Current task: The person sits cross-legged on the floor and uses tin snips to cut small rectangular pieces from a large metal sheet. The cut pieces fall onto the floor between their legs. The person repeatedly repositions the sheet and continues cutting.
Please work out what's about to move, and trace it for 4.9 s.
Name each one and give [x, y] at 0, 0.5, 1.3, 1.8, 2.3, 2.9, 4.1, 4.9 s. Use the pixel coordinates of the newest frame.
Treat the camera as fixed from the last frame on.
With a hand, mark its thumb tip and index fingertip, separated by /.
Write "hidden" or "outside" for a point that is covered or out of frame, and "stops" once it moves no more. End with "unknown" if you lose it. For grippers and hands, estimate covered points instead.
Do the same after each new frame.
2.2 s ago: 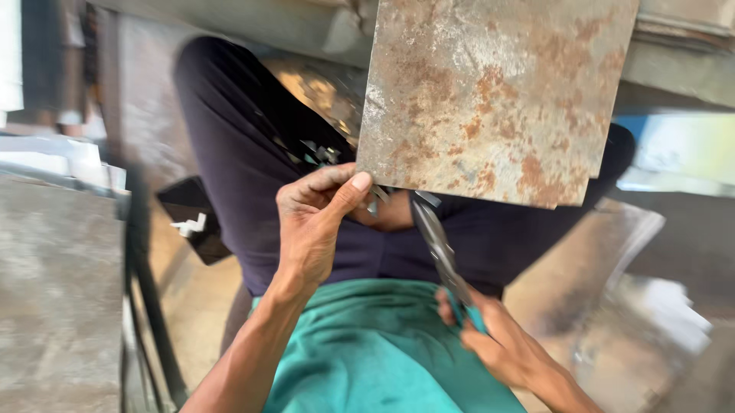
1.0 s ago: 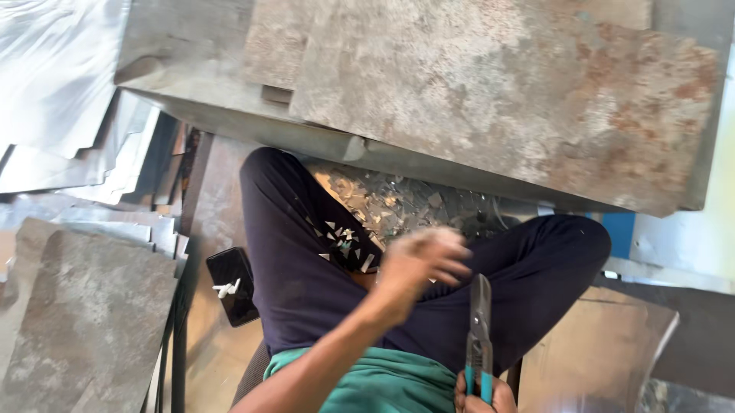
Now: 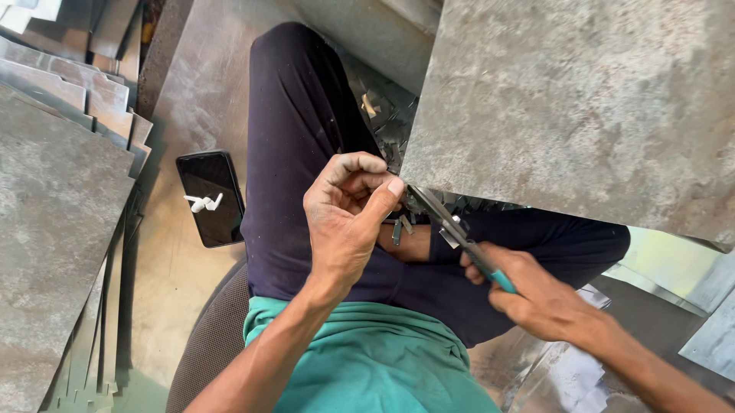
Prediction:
tin snips with teal handles: [462, 241] [467, 230] [480, 307] [449, 252] [462, 252] [492, 269] [453, 253] [444, 245]
rust-spotted metal sheet: [586, 103] [565, 121] [526, 124] [547, 153] [553, 159] [433, 128] [491, 105] [485, 97]
left hand: [395, 187]/[383, 172] [395, 190]/[363, 179] [521, 188]/[507, 215] [434, 172]/[436, 165] [489, 100]/[451, 134] [520, 204]/[509, 198] [418, 201]/[401, 146] [415, 188]/[416, 165]
right hand: [498, 300]/[466, 264] [501, 277]/[484, 257] [482, 355]/[474, 351] [451, 313]/[435, 285] [466, 310]/[458, 306] [476, 334]/[461, 305] [465, 320]/[434, 273] [458, 293]/[453, 288]

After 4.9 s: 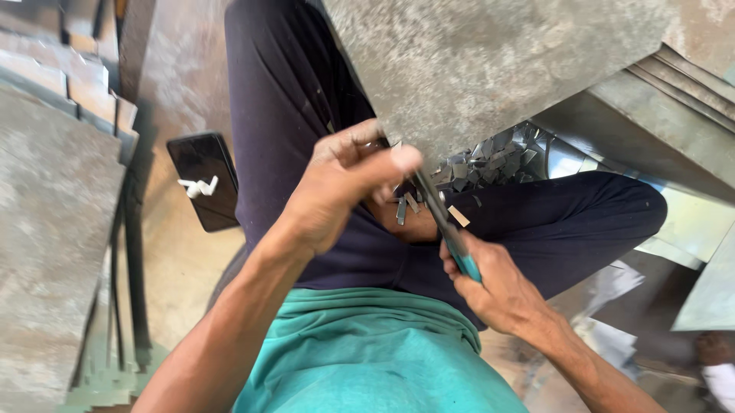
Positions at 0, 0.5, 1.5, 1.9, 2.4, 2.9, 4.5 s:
tin snips with teal handles: [446, 225] [495, 239] [497, 248] [500, 246] [458, 203] [395, 216] [453, 208]
rust-spotted metal sheet: [482, 52] [431, 12] outside [449, 11] [319, 25] outside [42, 229]
metal sheet with teal paint smear: [703, 32] [703, 32] [703, 32] [703, 32] [703, 32] [703, 32] outside
left hand: [402, 163]/[405, 137] [487, 150]/[482, 139] [527, 171]/[511, 162] [512, 206]/[498, 186] [124, 17]/[171, 38] [121, 202]/[162, 213] outside
right hand: [461, 276]/[456, 270] [476, 305]/[457, 269] [500, 287]/[498, 281] [475, 297]/[466, 285] [436, 274]/[422, 257] [407, 269]/[394, 264] [448, 270]/[435, 263]

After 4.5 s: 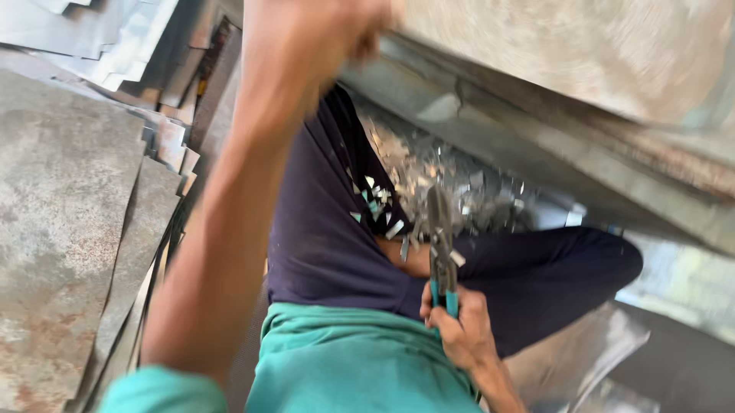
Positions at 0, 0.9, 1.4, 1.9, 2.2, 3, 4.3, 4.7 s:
tin snips with teal handles: [441, 252] [441, 254] [468, 280] [480, 292] [476, 290] [520, 311] [462, 296] [434, 242]
metal sheet with teal paint smear: [563, 52] [522, 132] [399, 125] [389, 147] [403, 130] [439, 119] [408, 131] [451, 114]
left hand: [394, 13]/outside [405, 195]/[406, 171] [447, 183]/[440, 215] [481, 239]/[476, 231] [495, 213]/[479, 203] [483, 248]/[482, 197] [451, 180]/[447, 172] [380, 180]/[364, 132]
right hand: [434, 309]/[423, 302] [442, 312]/[434, 300] [457, 336]/[444, 302] [452, 347]/[446, 305] [473, 325]/[476, 319] [497, 358]/[484, 350] [457, 356]/[446, 325] [448, 307]/[421, 268]

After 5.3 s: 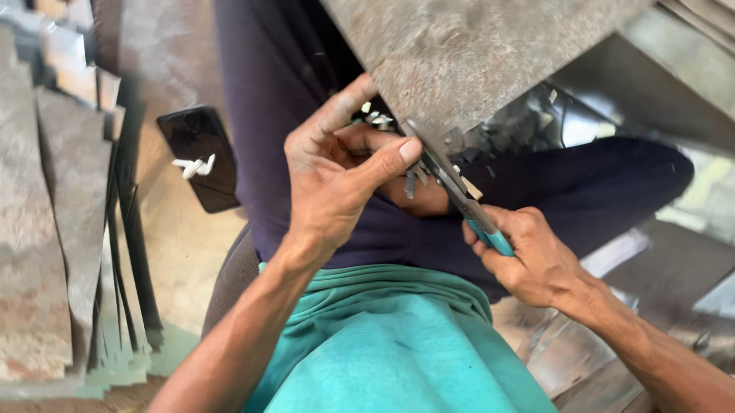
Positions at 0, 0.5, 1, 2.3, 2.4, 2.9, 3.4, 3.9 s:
tin snips with teal handles: [462, 195] [504, 250] [455, 231] [481, 233] [469, 224] [454, 188] [470, 147] [503, 223]
metal sheet with teal paint smear: [471, 52] [449, 71] [570, 98] outside outside outside [574, 21] [588, 17]
left hand: [409, 152]/[389, 82] [475, 175]/[478, 170] [415, 155]/[421, 138] outside/[373, 16] outside [363, 119]/[358, 93] [369, 121]/[329, 112] outside/[432, 20]
right hand: [487, 255]/[478, 246] [503, 308]/[491, 298] [476, 302]/[453, 269] [476, 282]/[472, 282] [477, 276]/[470, 275] [484, 260]/[456, 225] [529, 200]/[522, 196] [520, 272]/[518, 269]

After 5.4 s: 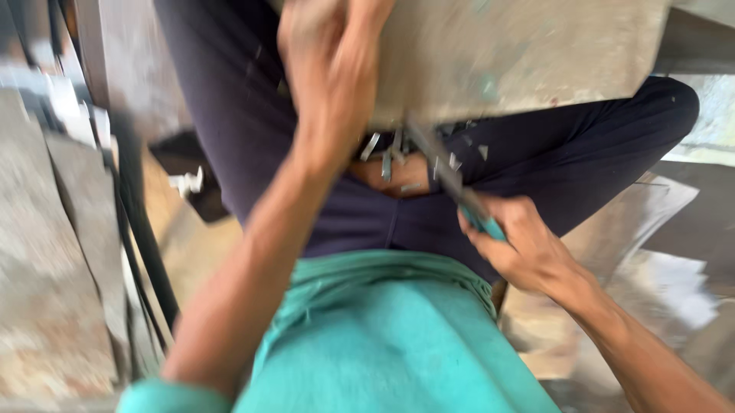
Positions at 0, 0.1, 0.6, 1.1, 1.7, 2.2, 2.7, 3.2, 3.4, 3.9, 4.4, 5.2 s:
tin snips with teal handles: [454, 184] [480, 201] [478, 176] [482, 190] [417, 198] [423, 190] [483, 215] [481, 183] [481, 177] [483, 193] [504, 195] [402, 176]
metal sheet with teal paint smear: [505, 52] [466, 50] [366, 41] [352, 55] [411, 48] [414, 61] [397, 69] [400, 48] [404, 47] [432, 28] [438, 14] [51, 295]
left hand: outside [386, 10]/[387, 73] [497, 93]/[488, 79] [513, 84]/[503, 80] [348, 165]/[313, 88] [355, 156]/[328, 77] [364, 135]/[364, 129] [508, 111]/[500, 103] [513, 112]/[504, 101] [508, 93]/[485, 84] outside/[285, 9] outside
right hand: [475, 235]/[470, 231] [499, 265]/[470, 241] [462, 252]/[448, 227] [456, 256]/[442, 243] [451, 272]/[410, 219] [444, 252]/[434, 243] [484, 276]/[472, 272] [453, 259]/[437, 216] [456, 257]/[440, 211] [505, 234]/[507, 225] [488, 259]/[478, 251] [417, 238]/[409, 231]

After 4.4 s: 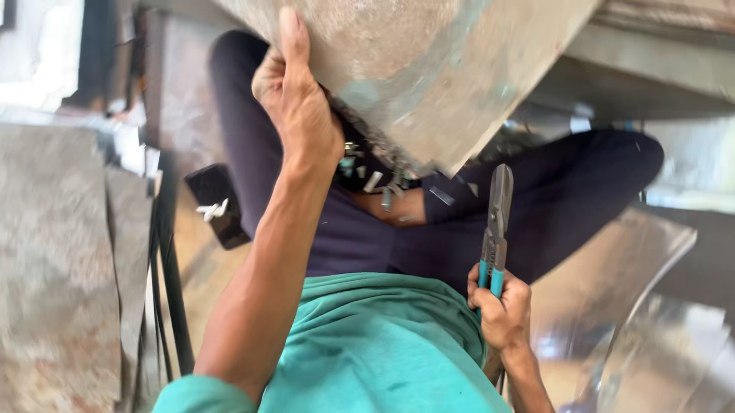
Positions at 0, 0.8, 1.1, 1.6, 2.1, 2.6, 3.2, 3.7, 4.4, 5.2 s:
tin snips with teal handles: [496, 232] [397, 205] [433, 218] [405, 200] [403, 201] [426, 233] [453, 226] [458, 207] [468, 233] [453, 232]
metal sheet with teal paint smear: [419, 63] [72, 273] stops
mottled grey metal sheet: [672, 11] [672, 11] [582, 36] [512, 56] [501, 81] [396, 93] [299, 111] [268, 85] [323, 104] [341, 125]
left hand: [276, 38]/[299, 54] [59, 77]/[75, 69] unknown
right hand: [477, 294]/[469, 285] [407, 265]/[400, 257] [422, 274]/[412, 266] [405, 278]/[389, 250] [405, 274]/[391, 248] [435, 284]/[423, 259] [431, 300]/[420, 248] [479, 262]/[482, 254] [440, 294]/[425, 264] [420, 291]/[409, 272]

